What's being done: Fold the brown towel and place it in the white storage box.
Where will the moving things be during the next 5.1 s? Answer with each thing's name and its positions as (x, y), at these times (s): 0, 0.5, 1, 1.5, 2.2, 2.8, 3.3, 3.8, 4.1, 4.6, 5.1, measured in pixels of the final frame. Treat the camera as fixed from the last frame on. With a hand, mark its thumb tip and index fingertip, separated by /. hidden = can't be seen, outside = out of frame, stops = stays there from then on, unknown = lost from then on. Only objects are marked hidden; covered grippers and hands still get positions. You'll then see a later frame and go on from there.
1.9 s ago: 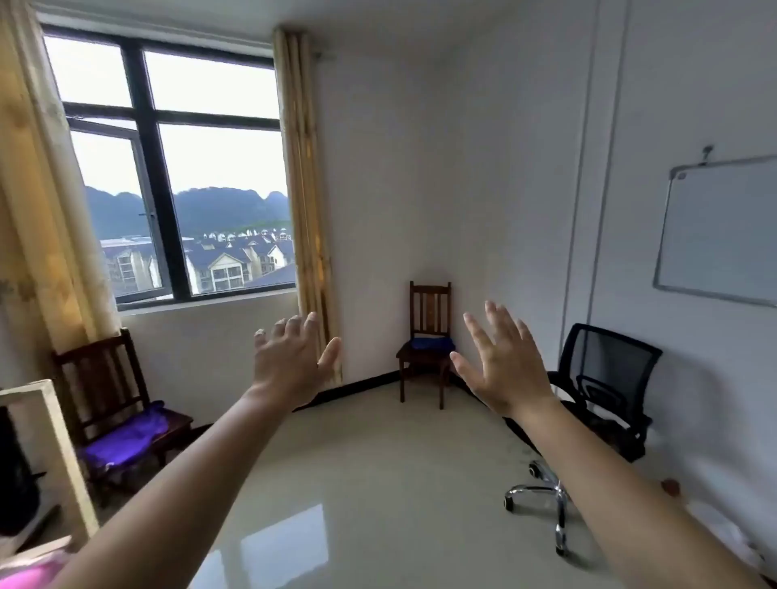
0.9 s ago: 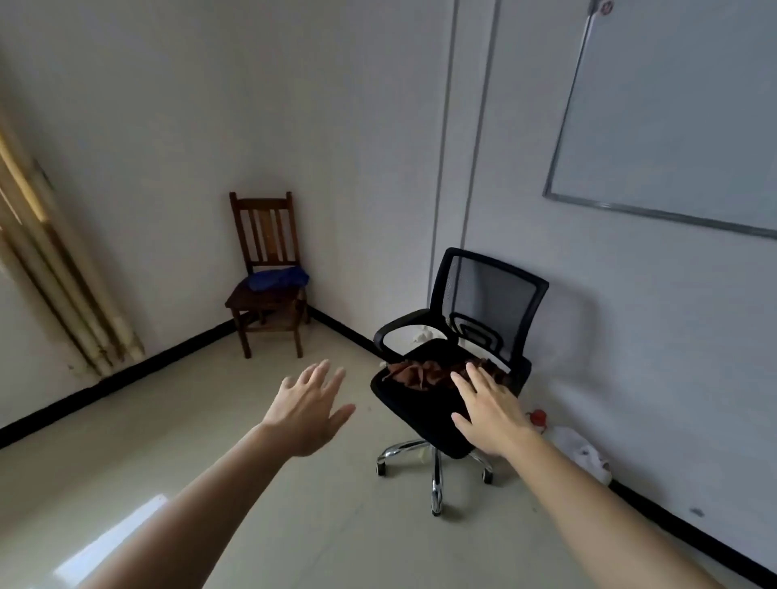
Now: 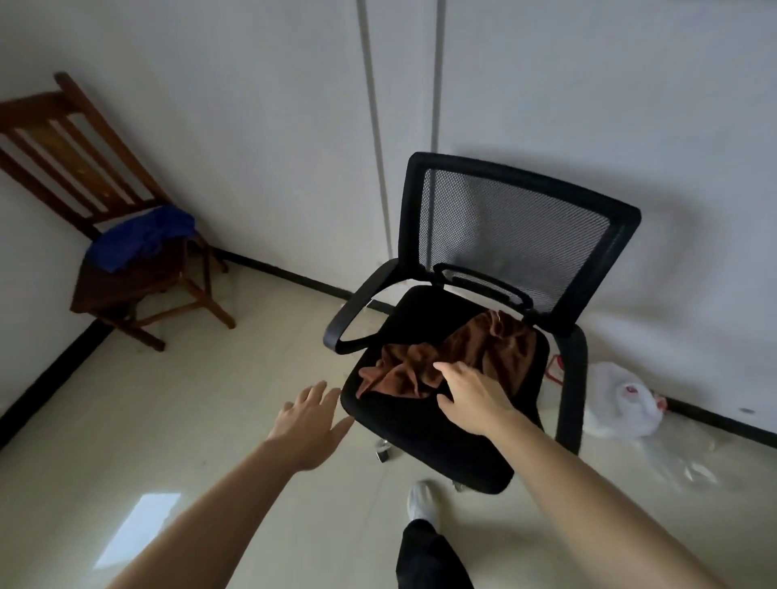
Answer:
brown towel: (459, 353) (459, 353) (447, 363) (440, 360) (403, 297) (410, 299) (467, 245) (434, 321) (400, 391) (403, 407) (440, 363)
left hand: (352, 411)/(338, 381) (356, 400)/(348, 385) (347, 402)/(347, 406) (334, 369)/(336, 368) (288, 237)/(295, 210) (267, 109)/(279, 105) (342, 52)/(358, 51) (292, 251)/(291, 272) (305, 407)/(307, 416) (303, 453)/(301, 465) (367, 342)/(370, 345)
right hand: (439, 391)/(437, 358) (399, 393)/(412, 380) (413, 430)/(418, 440) (424, 417)/(433, 411) (495, 274)/(517, 293) (607, 187)/(607, 189) (749, 121)/(740, 119) (609, 370)/(586, 385) (484, 488)/(474, 493) (457, 529)/(449, 539) (509, 396)/(503, 404)

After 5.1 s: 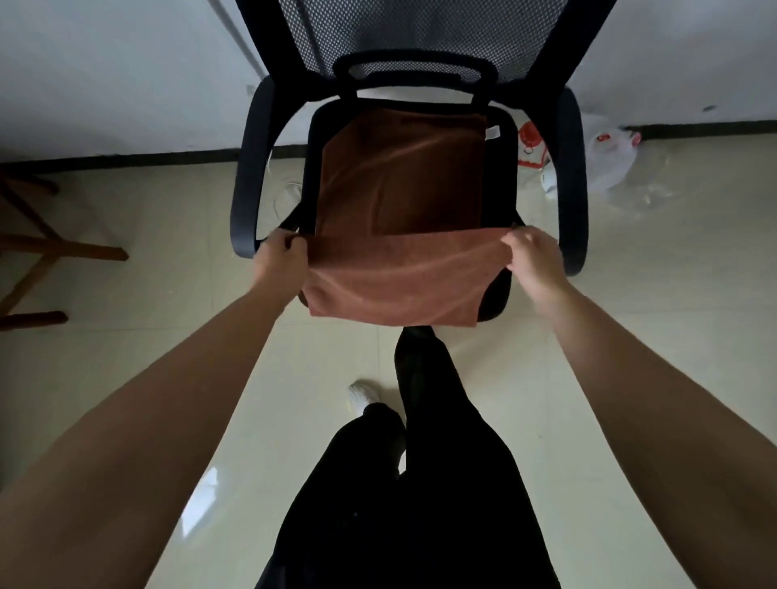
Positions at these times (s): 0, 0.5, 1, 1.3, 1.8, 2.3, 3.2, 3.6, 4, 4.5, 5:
brown towel: (403, 225) (403, 208) (401, 199) (400, 195) (397, 204) (398, 262) (396, 220) (401, 220) (402, 222) (407, 226) (359, 227)
left hand: (293, 242)/(300, 240) (324, 135)/(324, 143) (333, 103)/(321, 111) (352, 231)/(339, 200) (324, 278)/(334, 254) (325, 348)/(335, 321) (315, 178)/(307, 176) (338, 189)/(318, 171) (404, 258)/(397, 193) (418, 262)/(406, 199) (292, 213)/(307, 225)
right hand: (503, 233)/(496, 244) (490, 129)/(487, 137) (482, 111)/(490, 113) (448, 216)/(476, 182) (452, 279)/(445, 254) (479, 366)/(466, 342) (464, 174)/(474, 164) (468, 174)/(487, 183) (456, 213)/(471, 230) (465, 207)/(473, 217) (357, 210)/(369, 179)

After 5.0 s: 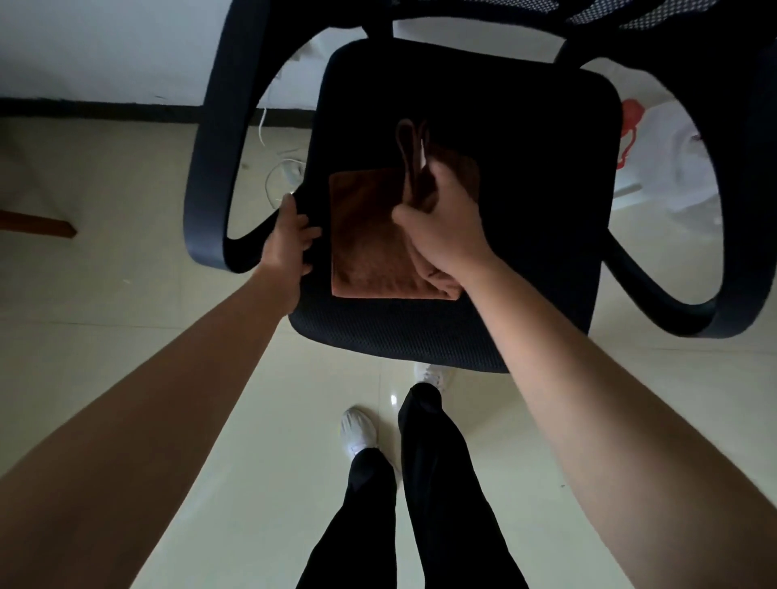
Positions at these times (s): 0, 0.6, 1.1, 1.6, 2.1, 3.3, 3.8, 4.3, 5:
brown towel: (395, 231) (391, 234) (389, 235) (411, 237) hidden hidden hidden hidden outside
left hand: (291, 200)/(312, 219) (352, 233)/(331, 235) (369, 265)/(332, 244) (358, 238)/(363, 223) unknown
right hand: (396, 205)/(416, 158) (455, 229)/(461, 211) (428, 244)/(432, 242) (463, 241)/(460, 231) unknown

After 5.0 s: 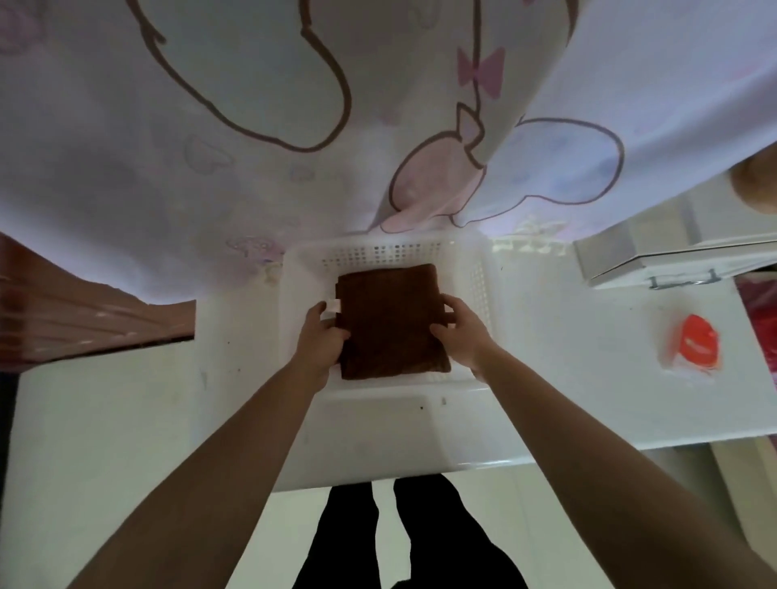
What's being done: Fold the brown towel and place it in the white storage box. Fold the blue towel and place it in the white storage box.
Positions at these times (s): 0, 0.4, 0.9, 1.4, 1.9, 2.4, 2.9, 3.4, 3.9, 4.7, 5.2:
left hand: (348, 337)/(326, 301) (372, 357)/(372, 288) (367, 363)/(367, 281) (376, 308)/(374, 254) (508, 423)/(534, 347) unknown
right hand: (435, 328)/(437, 297) (421, 350)/(410, 276) (419, 361)/(415, 277) (465, 307)/(462, 253) (641, 521)/(760, 486) unknown

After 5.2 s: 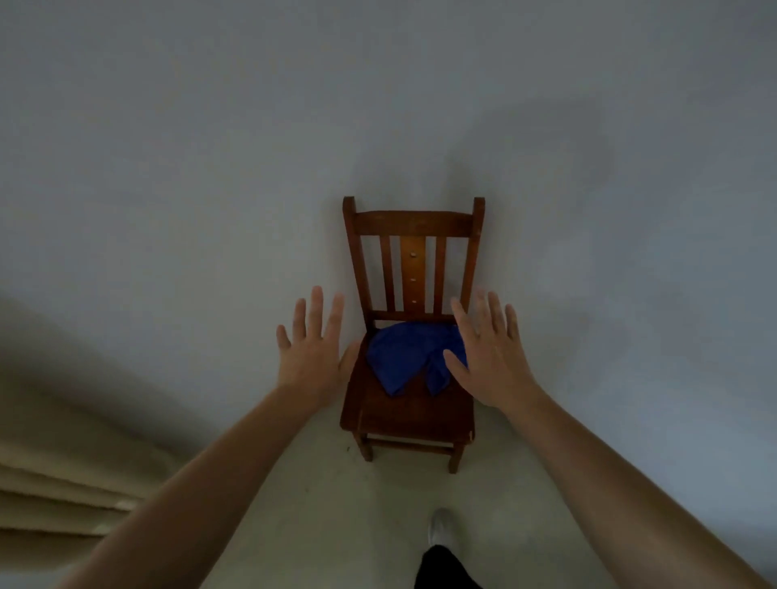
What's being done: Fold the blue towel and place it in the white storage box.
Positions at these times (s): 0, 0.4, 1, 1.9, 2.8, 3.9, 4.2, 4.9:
blue towel: (413, 352) (413, 352) (413, 352) (419, 361) (416, 314) (383, 257) (403, 255) (410, 228)
left hand: (358, 337)/(335, 292) (361, 313)/(350, 289) (363, 379)/(355, 365) (375, 357)/(373, 364) (362, 317)/(359, 298) (307, 179)/(316, 180) (320, 175)/(328, 175) (334, 160)/(338, 161)
right hand: (446, 347)/(459, 297) (420, 316)/(424, 290) (390, 381)/(405, 393) (432, 397)/(428, 406) (466, 282)/(468, 270) (475, 176)/(469, 185) (485, 175)/(475, 177) (505, 167)/(495, 169)

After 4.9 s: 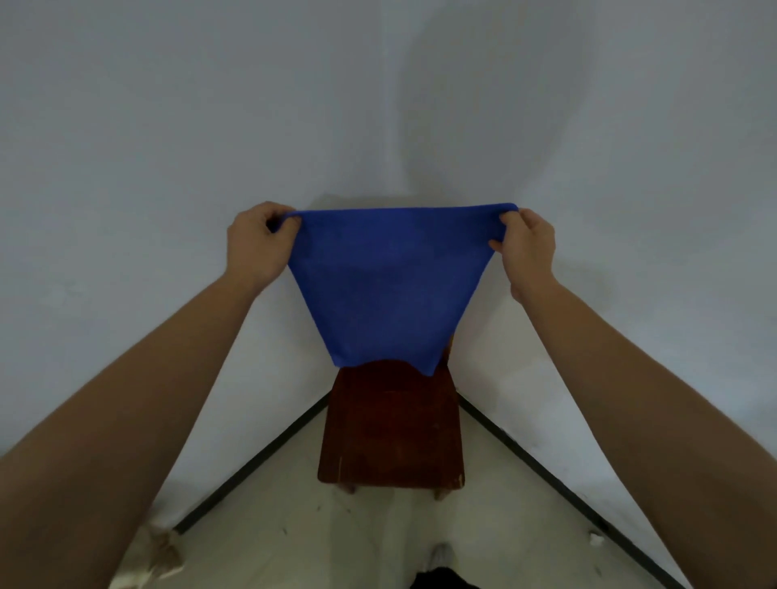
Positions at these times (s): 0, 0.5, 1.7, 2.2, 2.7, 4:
blue towel: (391, 282) (395, 417) (391, 428) (389, 416) stops
left hand: (293, 216)/(298, 214) (292, 420)/(290, 426) (327, 449)/(328, 448) (337, 383)/(340, 384) (342, 367)/(343, 368) (340, 474)/(335, 474)
right hand: (506, 222)/(494, 227) (499, 421)/(484, 428) (456, 444)/(451, 449) (443, 389)/(440, 398) (438, 375)/(440, 381) (433, 468)/(440, 481)

